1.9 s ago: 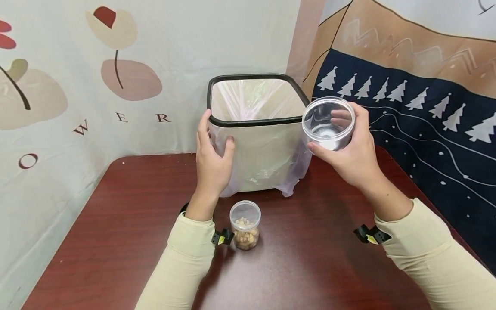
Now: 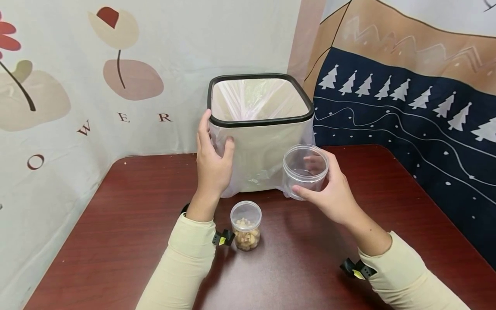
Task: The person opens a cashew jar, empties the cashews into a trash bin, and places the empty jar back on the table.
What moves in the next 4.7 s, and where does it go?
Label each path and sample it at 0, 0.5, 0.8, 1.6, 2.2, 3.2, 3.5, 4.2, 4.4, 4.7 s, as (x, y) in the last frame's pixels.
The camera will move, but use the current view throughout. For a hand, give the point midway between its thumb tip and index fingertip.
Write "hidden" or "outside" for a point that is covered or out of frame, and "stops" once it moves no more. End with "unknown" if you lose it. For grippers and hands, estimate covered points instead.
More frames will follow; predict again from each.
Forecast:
empty clear plastic jar: (305, 171) (302, 175) (300, 178) (293, 188) (292, 192) (282, 203) stops
right hand: (296, 169) (294, 172) (292, 175) (285, 187) (282, 193) (274, 202) stops

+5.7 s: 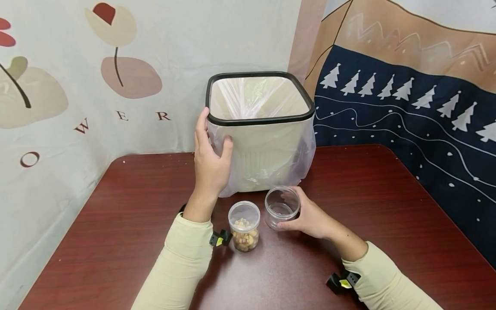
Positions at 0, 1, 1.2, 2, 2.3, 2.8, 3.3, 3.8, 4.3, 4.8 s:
left hand: (211, 122) (206, 128) (205, 134) (248, 184) (254, 198) (258, 212) (259, 219) (252, 226) stops

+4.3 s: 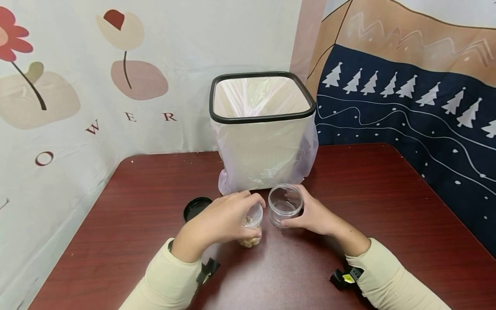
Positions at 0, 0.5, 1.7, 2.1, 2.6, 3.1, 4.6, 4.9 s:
clear jar of cashews: (250, 230) (250, 229) (261, 226) (263, 223) (267, 219) (271, 221) (280, 236) (281, 237)
translucent cashew jar lid: (251, 214) (251, 213) (254, 211) (255, 209) (256, 206) (256, 208) (264, 223) (265, 225)
left hand: (255, 222) (255, 221) (261, 217) (264, 213) (266, 208) (267, 209) (278, 226) (279, 226)

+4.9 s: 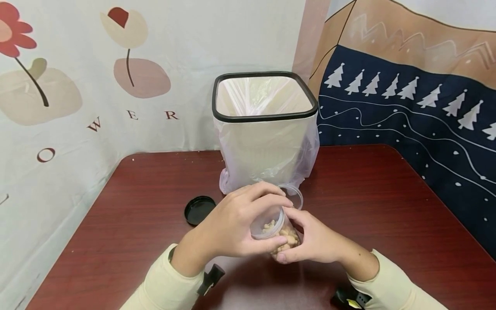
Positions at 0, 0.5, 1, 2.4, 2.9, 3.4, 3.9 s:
left hand: (282, 224) (281, 224) (278, 219) (274, 212) (276, 213) (276, 221) (277, 223)
right hand: (265, 240) (264, 241) (263, 238) (257, 229) (259, 230) (264, 241) (261, 242)

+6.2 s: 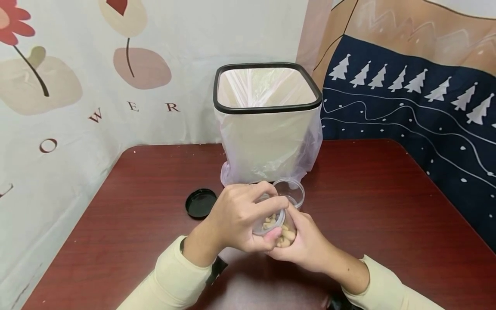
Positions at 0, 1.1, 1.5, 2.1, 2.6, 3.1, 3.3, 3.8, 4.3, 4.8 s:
translucent cashew jar lid: (268, 216) (271, 224) (269, 222) (268, 219) (268, 220) (268, 221) (269, 219) (272, 225) stops
left hand: (276, 215) (284, 226) (278, 220) (275, 218) (276, 219) (276, 219) (277, 218) (291, 230) (285, 227) (285, 226)
right hand: (259, 229) (265, 245) (261, 238) (258, 237) (259, 237) (259, 236) (259, 235) (260, 241) (262, 238) (263, 235)

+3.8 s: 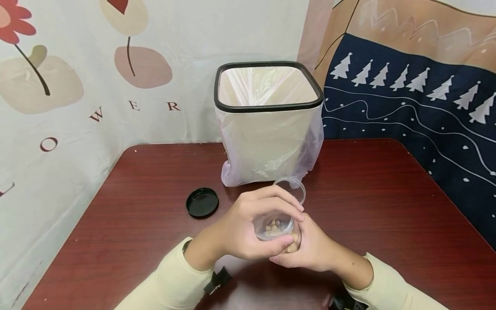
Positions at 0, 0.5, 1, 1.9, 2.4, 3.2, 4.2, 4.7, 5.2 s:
left hand: (292, 230) (286, 227) (286, 225) (288, 215) (290, 222) (289, 216) (287, 219) (286, 218) (287, 214)
right hand: (261, 240) (263, 238) (264, 235) (266, 226) (262, 232) (265, 226) (265, 222) stops

